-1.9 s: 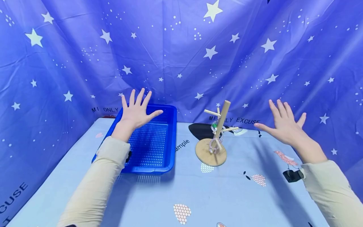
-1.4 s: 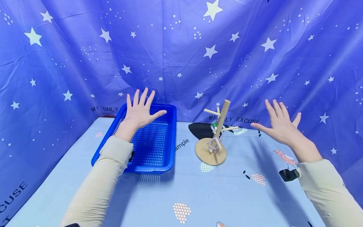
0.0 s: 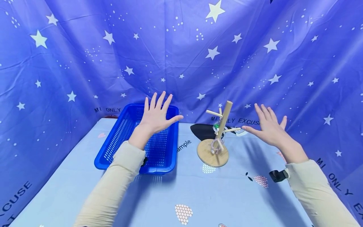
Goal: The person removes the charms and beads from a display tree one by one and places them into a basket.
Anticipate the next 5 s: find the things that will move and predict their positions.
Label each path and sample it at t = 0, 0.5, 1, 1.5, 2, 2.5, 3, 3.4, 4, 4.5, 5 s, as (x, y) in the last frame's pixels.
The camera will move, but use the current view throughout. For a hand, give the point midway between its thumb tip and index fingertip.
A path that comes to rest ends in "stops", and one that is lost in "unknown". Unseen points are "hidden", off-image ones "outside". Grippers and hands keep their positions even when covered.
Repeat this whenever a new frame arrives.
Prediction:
left hand: (179, 105) (185, 109) (191, 113) (198, 120) (211, 130) (218, 139) (218, 141) (219, 143) (218, 141) (218, 143) (218, 146)
right hand: (253, 114) (249, 116) (244, 120) (243, 122) (243, 124) (242, 126) (241, 128) stops

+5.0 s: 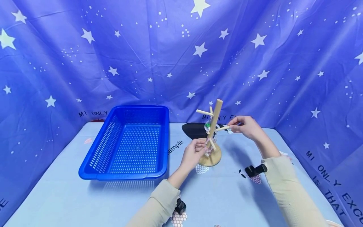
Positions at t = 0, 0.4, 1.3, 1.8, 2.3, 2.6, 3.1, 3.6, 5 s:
pale pink bead bracelet: (208, 148) (208, 149) (209, 151) (209, 152) (210, 152) (211, 151) (213, 149) (208, 146) (181, 120)
left hand: (209, 146) (210, 145) (210, 146) (211, 148) (211, 147) (212, 148) (212, 146) (209, 142) (183, 113)

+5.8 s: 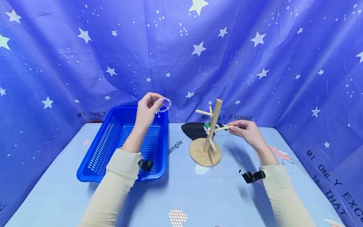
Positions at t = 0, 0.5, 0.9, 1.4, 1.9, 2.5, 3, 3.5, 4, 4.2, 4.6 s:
pale pink bead bracelet: (164, 105) (158, 104) (156, 110) (153, 116) (153, 126) (151, 131) stops
left hand: (164, 98) (159, 99) (158, 104) (157, 110) (157, 120) (156, 126) (153, 124) (152, 121) (154, 114) (155, 112) (157, 107)

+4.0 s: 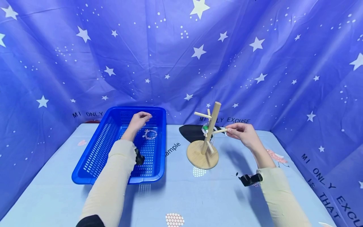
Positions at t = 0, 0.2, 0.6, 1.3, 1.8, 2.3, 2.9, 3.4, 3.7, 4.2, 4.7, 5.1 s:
left hand: (153, 115) (153, 113) (156, 109) (162, 105) (167, 102) (175, 102) (187, 106) (196, 111) (200, 113) (207, 120) (211, 122) (213, 122)

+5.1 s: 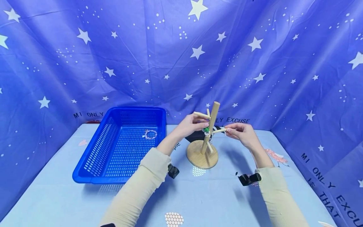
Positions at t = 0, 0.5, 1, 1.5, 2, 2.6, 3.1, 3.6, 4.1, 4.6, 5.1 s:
green and white figure charm: (207, 130) (209, 131) (206, 130) (201, 128) (196, 127) (189, 125) (181, 123) (171, 121) (160, 119) (150, 121) (144, 125)
left hand: (212, 122) (213, 120) (211, 119) (205, 118) (199, 116) (194, 113) (184, 111) (173, 108) (160, 107) (149, 109) (144, 114)

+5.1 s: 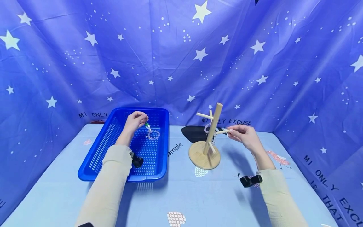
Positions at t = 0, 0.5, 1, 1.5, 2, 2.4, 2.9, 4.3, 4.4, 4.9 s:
green and white figure charm: (147, 125) (142, 128) (138, 132) (140, 133) (139, 133) (143, 134) (143, 134) (143, 134) (143, 134) hidden
left hand: (148, 115) (144, 117) (140, 121) (142, 123) (141, 123) (140, 119) (149, 108) (169, 103) (171, 103) (180, 109)

